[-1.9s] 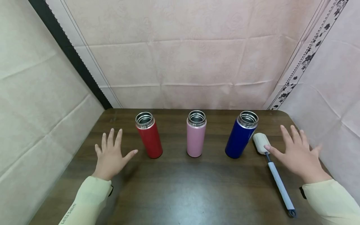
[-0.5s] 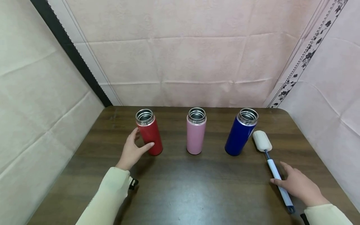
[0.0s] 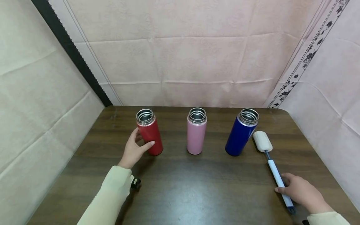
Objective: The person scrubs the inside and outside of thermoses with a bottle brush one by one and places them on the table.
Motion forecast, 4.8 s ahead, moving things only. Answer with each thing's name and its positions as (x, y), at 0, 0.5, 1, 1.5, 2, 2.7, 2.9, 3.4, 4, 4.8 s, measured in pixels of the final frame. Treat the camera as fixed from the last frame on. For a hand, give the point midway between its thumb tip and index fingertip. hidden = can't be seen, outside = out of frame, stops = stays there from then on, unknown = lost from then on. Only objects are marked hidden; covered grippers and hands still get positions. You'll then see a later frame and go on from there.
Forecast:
bottle brush with white sponge head and blue handle: (274, 170) (275, 169) (278, 165) (285, 160) (299, 151) (304, 136) (296, 131) (266, 114) (241, 108) (225, 97)
right hand: (276, 184) (280, 187) (285, 182) (294, 177) (310, 169) (321, 156) (317, 149) (287, 134) (268, 122) (258, 110)

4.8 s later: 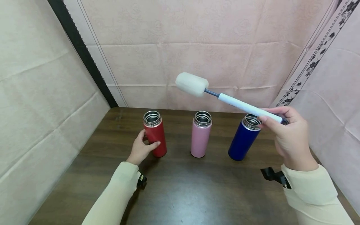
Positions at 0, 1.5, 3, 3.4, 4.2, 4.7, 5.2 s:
bottle brush with white sponge head and blue handle: (232, 101) (205, 91) (176, 86) (167, 83) (160, 85) (155, 87) (152, 95)
right hand: (263, 114) (235, 75) (184, 59) (167, 55) (153, 60) (149, 65) (144, 75)

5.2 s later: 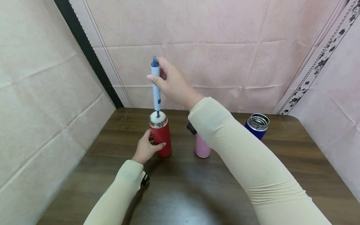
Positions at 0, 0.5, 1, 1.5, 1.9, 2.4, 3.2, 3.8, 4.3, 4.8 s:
red thermos: (161, 135) (167, 138) (168, 139) (167, 138) (166, 135) (169, 132) (177, 133) (180, 134) (176, 138) (179, 138)
bottle brush with white sponge head and blue handle: (157, 96) (159, 108) (160, 118) (164, 119) (175, 111) (191, 108) (191, 116) (193, 120) (205, 116) (202, 119)
left hand: (160, 137) (166, 137) (168, 138) (168, 138) (165, 139) (166, 138) (173, 138) (176, 140) (172, 143) (175, 143)

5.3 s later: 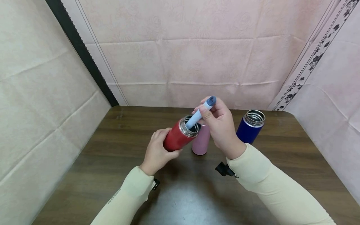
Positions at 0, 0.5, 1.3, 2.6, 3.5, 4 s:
bottle brush with white sponge head and blue handle: (193, 120) (199, 118) (216, 105) hidden (211, 111) (215, 107)
right hand: (200, 106) (215, 95) (240, 77) unknown

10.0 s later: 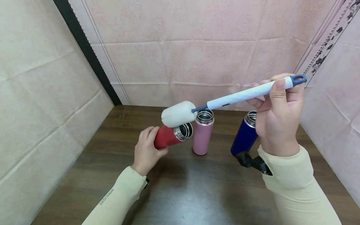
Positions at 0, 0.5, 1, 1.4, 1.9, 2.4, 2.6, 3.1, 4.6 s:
red thermos: (170, 136) (164, 133) (160, 130) (165, 132) (170, 135) (158, 124) (156, 123) (163, 126) (167, 138)
bottle brush with white sponge head and blue handle: (231, 99) (236, 95) (237, 93) (233, 93) (222, 93) (214, 122) (210, 134) (212, 115) (213, 104)
left hand: (163, 138) (162, 136) (161, 134) (165, 135) (168, 133) (157, 125) (155, 123) (160, 127) (161, 126)
right hand: (275, 79) (279, 77) (285, 76) (286, 74) (274, 77) (253, 93) (244, 99) (252, 87) (254, 79)

